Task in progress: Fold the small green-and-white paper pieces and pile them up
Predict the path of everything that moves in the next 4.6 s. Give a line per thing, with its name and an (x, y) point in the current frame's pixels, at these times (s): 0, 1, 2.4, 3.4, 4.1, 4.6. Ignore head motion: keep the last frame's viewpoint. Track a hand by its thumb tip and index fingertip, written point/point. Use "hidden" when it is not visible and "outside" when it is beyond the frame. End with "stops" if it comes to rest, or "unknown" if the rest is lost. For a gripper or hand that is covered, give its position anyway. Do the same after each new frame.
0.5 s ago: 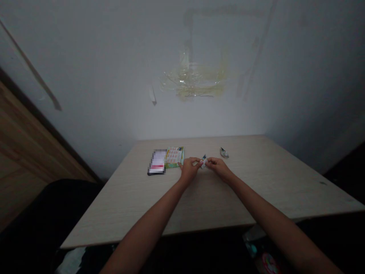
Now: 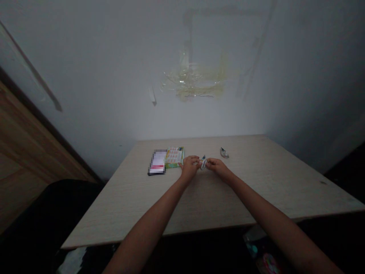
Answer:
folded green-and-white paper bundle: (224, 153) (224, 153) (214, 157) (209, 155) (205, 161) (204, 161)
right hand: (205, 164)/(204, 166) (206, 163)/(205, 164) (218, 157)/(217, 154) (211, 157)/(211, 152) (207, 161)/(204, 156) (206, 163)/(205, 155)

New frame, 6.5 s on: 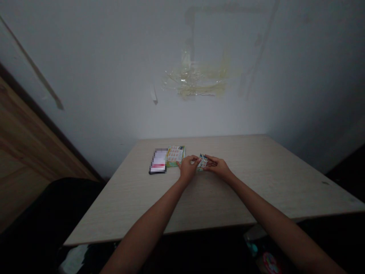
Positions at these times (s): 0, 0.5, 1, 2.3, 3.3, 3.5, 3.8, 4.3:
right hand: (204, 170)/(204, 156) (204, 169)/(204, 156) (208, 164)/(208, 154) stops

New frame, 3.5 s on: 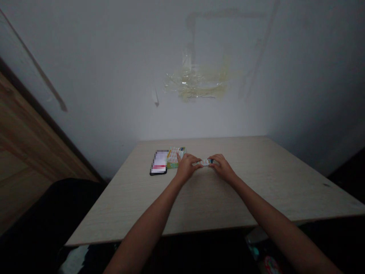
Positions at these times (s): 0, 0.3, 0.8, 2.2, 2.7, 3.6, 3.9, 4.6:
folded green-and-white paper bundle: (205, 162) (205, 163) (206, 163) (218, 156) (222, 155) (221, 154) (222, 154) (226, 153)
right hand: (210, 164)/(207, 160) (209, 165)/(208, 161) (209, 166)/(208, 162) (219, 159)/(218, 158) (223, 157)/(222, 158) (222, 157)/(222, 158) (224, 156)/(224, 158) (226, 156)/(226, 157)

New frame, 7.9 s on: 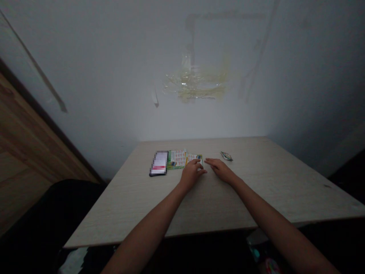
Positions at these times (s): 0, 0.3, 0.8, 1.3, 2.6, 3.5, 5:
green-and-white printed paper sheet: (194, 159) (199, 161) (202, 166) stops
left hand: (205, 171)/(203, 170) (204, 171)/(205, 169) (203, 178)/(202, 169) (202, 175)/(201, 169) (202, 168)/(202, 162) (202, 171)/(203, 170) (200, 170)/(200, 170)
right hand: (212, 166)/(204, 161) (209, 169)/(204, 165) (211, 170)/(209, 164) (210, 175)/(206, 167) (209, 166)/(209, 166) (209, 169)/(208, 168) (209, 169)/(205, 165)

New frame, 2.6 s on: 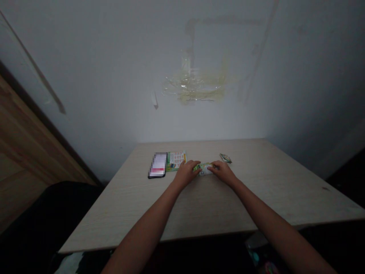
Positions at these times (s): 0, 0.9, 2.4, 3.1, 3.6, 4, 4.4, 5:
left hand: (201, 170)/(201, 164) (201, 173)/(202, 172) (199, 172)/(199, 172) stops

